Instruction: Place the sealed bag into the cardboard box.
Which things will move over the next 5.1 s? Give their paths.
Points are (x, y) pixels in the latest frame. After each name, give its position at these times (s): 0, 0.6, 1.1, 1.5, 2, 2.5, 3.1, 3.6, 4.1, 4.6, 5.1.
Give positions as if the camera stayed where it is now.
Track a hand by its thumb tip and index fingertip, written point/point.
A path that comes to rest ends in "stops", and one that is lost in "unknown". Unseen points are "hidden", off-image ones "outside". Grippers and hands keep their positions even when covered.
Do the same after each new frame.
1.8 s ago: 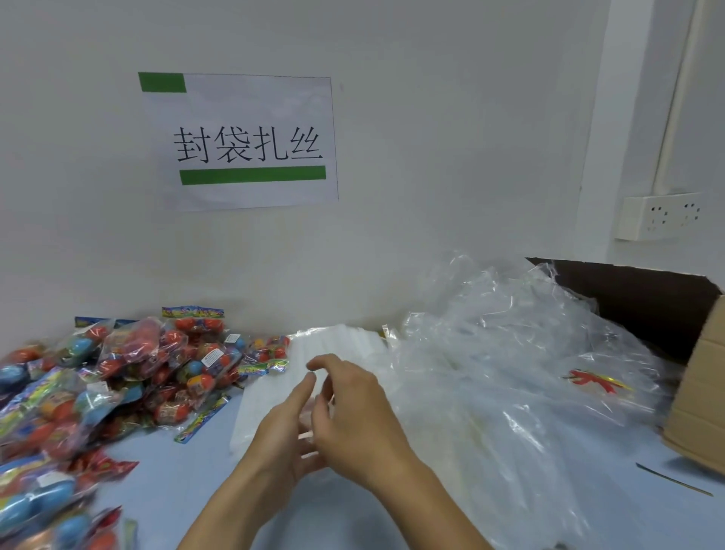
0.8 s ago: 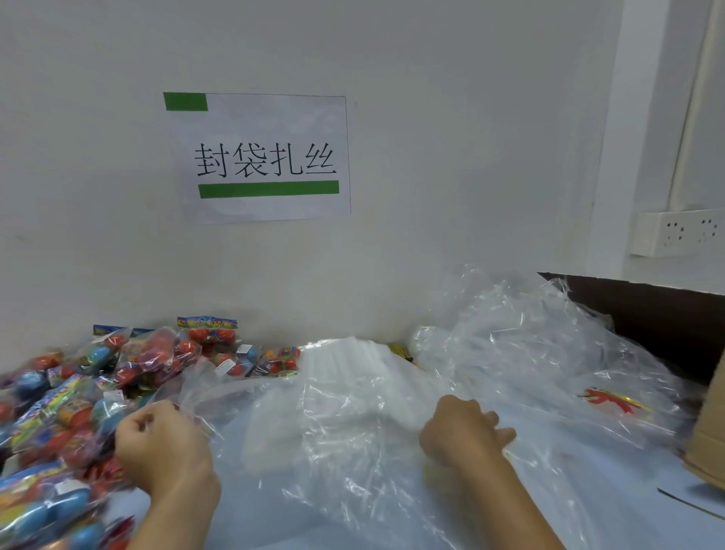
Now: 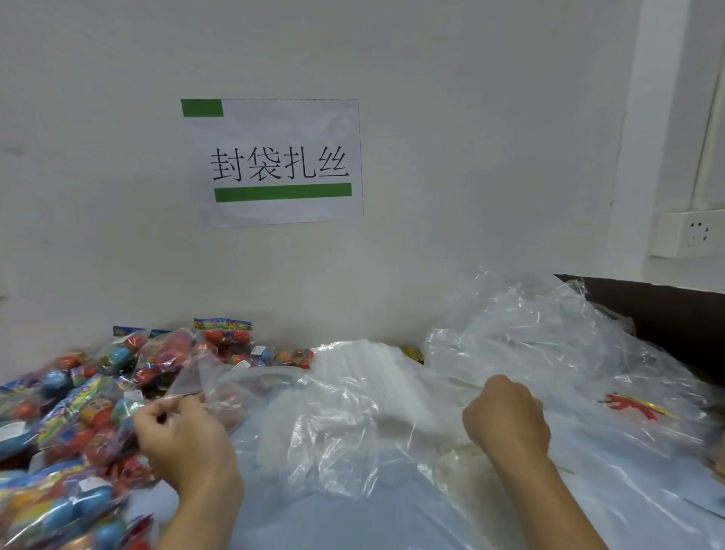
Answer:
clear plastic bag: (306, 431) (337, 411) (326, 411) (329, 391) (323, 382) (330, 408) (329, 395) (318, 400) (320, 412) (308, 414) (333, 409)
left hand: (187, 409)/(181, 396) (321, 404)/(313, 407) (316, 398)/(286, 380) (281, 385)/(282, 390) (325, 391)/(304, 376) (305, 406)/(299, 382) (316, 399)/(279, 355) (256, 421)/(259, 408) (282, 412)/(290, 411) (299, 401)/(272, 386) (329, 392)/(291, 340)
right hand: (487, 406)/(482, 406) (353, 390)/(357, 407) (360, 407)/(353, 378) (386, 398)/(379, 391) (345, 399)/(357, 413) (372, 403)/(373, 377) (389, 383)/(399, 412) (387, 399)/(392, 406) (373, 412)/(380, 421) (330, 429)/(347, 416) (365, 397)/(366, 401)

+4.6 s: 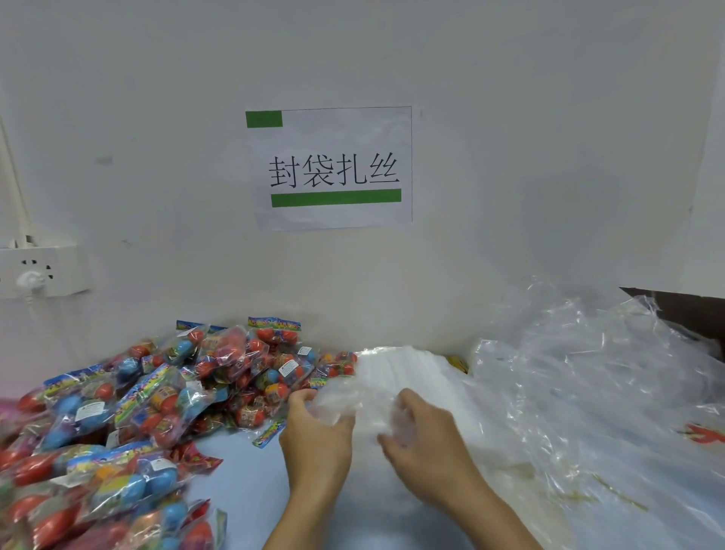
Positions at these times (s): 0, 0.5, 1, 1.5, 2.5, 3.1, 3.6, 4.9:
clear plastic bag: (365, 417) (390, 414) (388, 417) (360, 403) (395, 357) stops
bunch of toy egg packets: (228, 348) (228, 348) (228, 348) (228, 348) (231, 351) (265, 336) (300, 368) (375, 385)
left hand: (347, 403)/(322, 386) (379, 397)/(345, 342) (355, 410)/(344, 405) (336, 426)/(325, 406) (267, 354)/(247, 321) (257, 332)/(256, 317) (281, 383)/(271, 365) (362, 359)/(346, 342)
right hand: (378, 434)/(396, 423) (414, 405)/(416, 409) (434, 408)/(435, 413) (386, 420)/(402, 372) (396, 408)/(391, 396) (395, 409)/(388, 397) (378, 416)/(368, 404) (387, 382)/(370, 363)

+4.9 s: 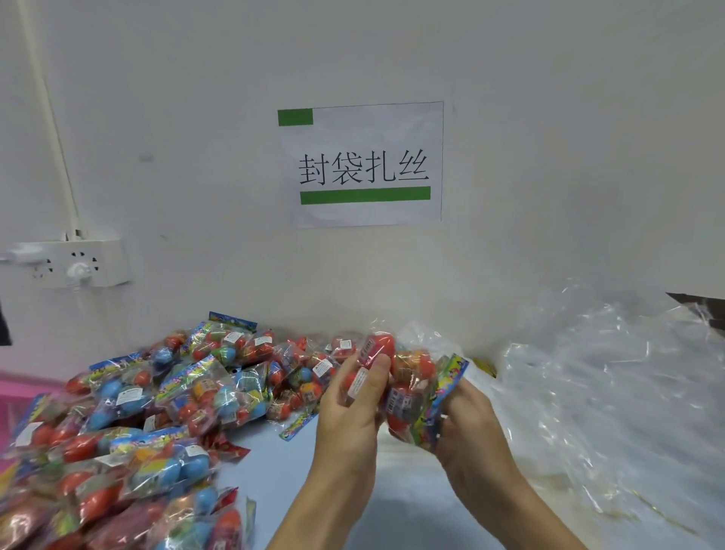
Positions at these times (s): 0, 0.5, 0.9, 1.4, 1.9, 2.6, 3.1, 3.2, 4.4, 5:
clear plastic bag: (428, 344) (428, 344) (428, 344) (428, 344) (428, 344) (432, 387) (445, 408) (443, 409) (411, 463) (393, 422)
bunch of toy egg packets: (406, 386) (413, 400) (402, 419) (400, 415) (413, 422) (413, 472) (406, 494) (410, 489) (452, 415) (455, 390)
left hand: (391, 358)/(374, 340) (401, 367)/(393, 359) (375, 373)/(391, 381) (373, 368)/(390, 388) (346, 369)/(364, 366) (359, 397)/(368, 402) (389, 418)/(389, 413) (386, 412)/(385, 407) (406, 416)/(412, 416) (358, 406)/(354, 387)
right hand: (416, 383)/(399, 362) (388, 401)/(402, 384) (394, 386)/(391, 391) (391, 386)/(392, 402) (405, 388)/(421, 397) (397, 418)/(400, 406) (382, 449)/(372, 444) (384, 441)/(376, 437) (451, 378)/(422, 387) (481, 350)/(446, 367)

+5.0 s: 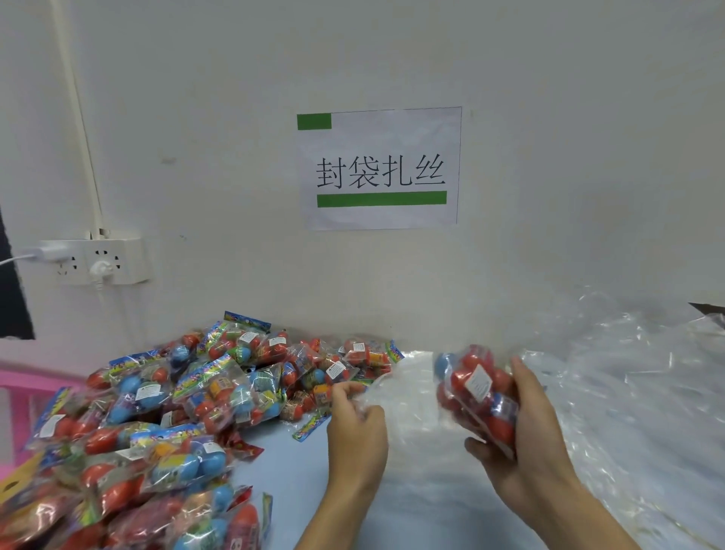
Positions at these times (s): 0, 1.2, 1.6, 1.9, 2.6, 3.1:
clear plastic bag: (413, 425) (446, 422) (463, 416) (458, 395) (463, 398) (445, 414)
bunch of toy egg packets: (476, 395) (480, 412) (477, 413) (479, 395) (469, 381) (463, 400)
left hand: (373, 409)/(369, 389) (447, 409)/(437, 420) (464, 424)/(463, 430) (428, 377)/(401, 374) (413, 378)/(429, 387) (362, 359)/(375, 357)
right hand: (499, 356)/(463, 372) (462, 384)/(483, 396) (462, 412)/(474, 409) (458, 400)/(466, 391) (448, 393)/(473, 368) (437, 406)/(457, 398)

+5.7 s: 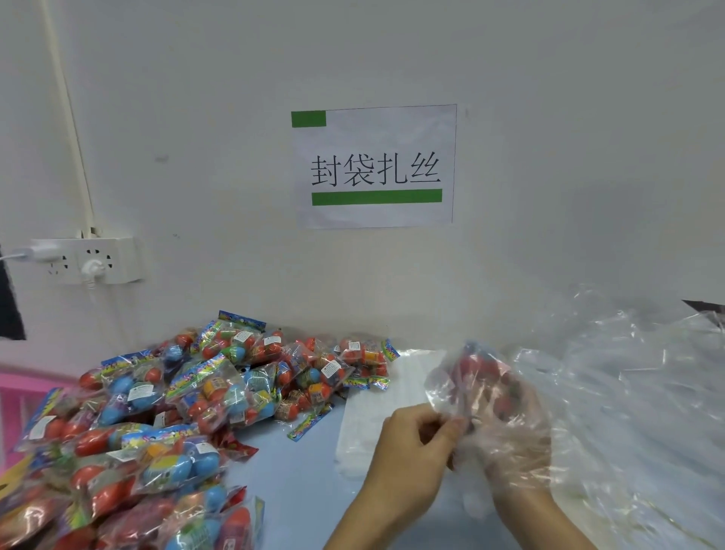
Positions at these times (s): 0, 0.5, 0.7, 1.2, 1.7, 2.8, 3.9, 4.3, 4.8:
clear plastic bag: hidden hidden hidden (434, 440) (404, 420) (457, 412) (465, 442) (452, 419) (435, 430)
bunch of toy egg packets: hidden hidden hidden (394, 422) (342, 406) (432, 428) (456, 458) (437, 430) (420, 456)

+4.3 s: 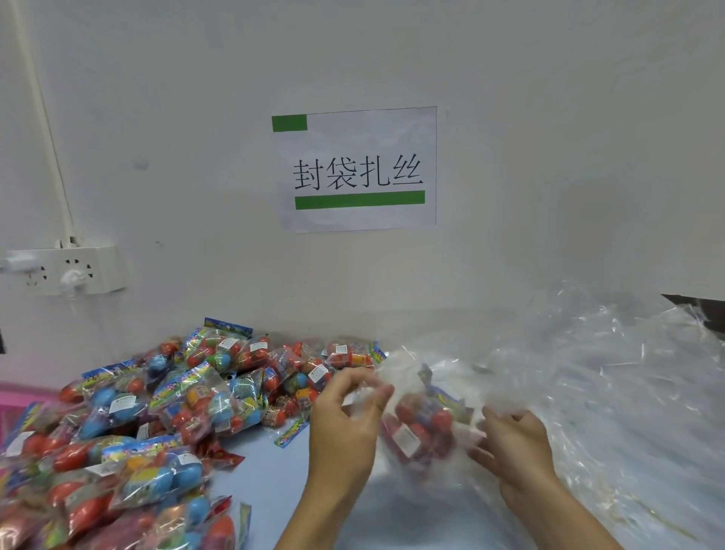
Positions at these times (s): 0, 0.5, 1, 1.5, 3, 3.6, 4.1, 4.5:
clear plastic bag: (436, 420) (419, 432) (420, 443) (394, 462) (409, 454) (408, 449) (404, 463) (404, 463)
bunch of toy egg packets: (421, 431) (406, 458) (416, 472) (408, 486) (411, 486) (408, 483) hidden hidden
packet of red toy eggs: (350, 355) (350, 355) (350, 355) (350, 355) (361, 329) (367, 368) (368, 349) (371, 331)
left hand: (391, 388)/(387, 390) (369, 396)/(368, 390) (371, 408)/(377, 400) (359, 384)/(377, 398) (356, 330)/(370, 318) (370, 380)/(362, 347) (361, 336)/(360, 334) (345, 332)/(359, 347)
right hand: (479, 421)/(481, 421) (489, 418)/(486, 398) (531, 421)/(540, 339) (405, 428)/(376, 397) (411, 417)/(387, 385) (408, 417)/(387, 386) (406, 426)/(381, 380) (403, 428)/(401, 359)

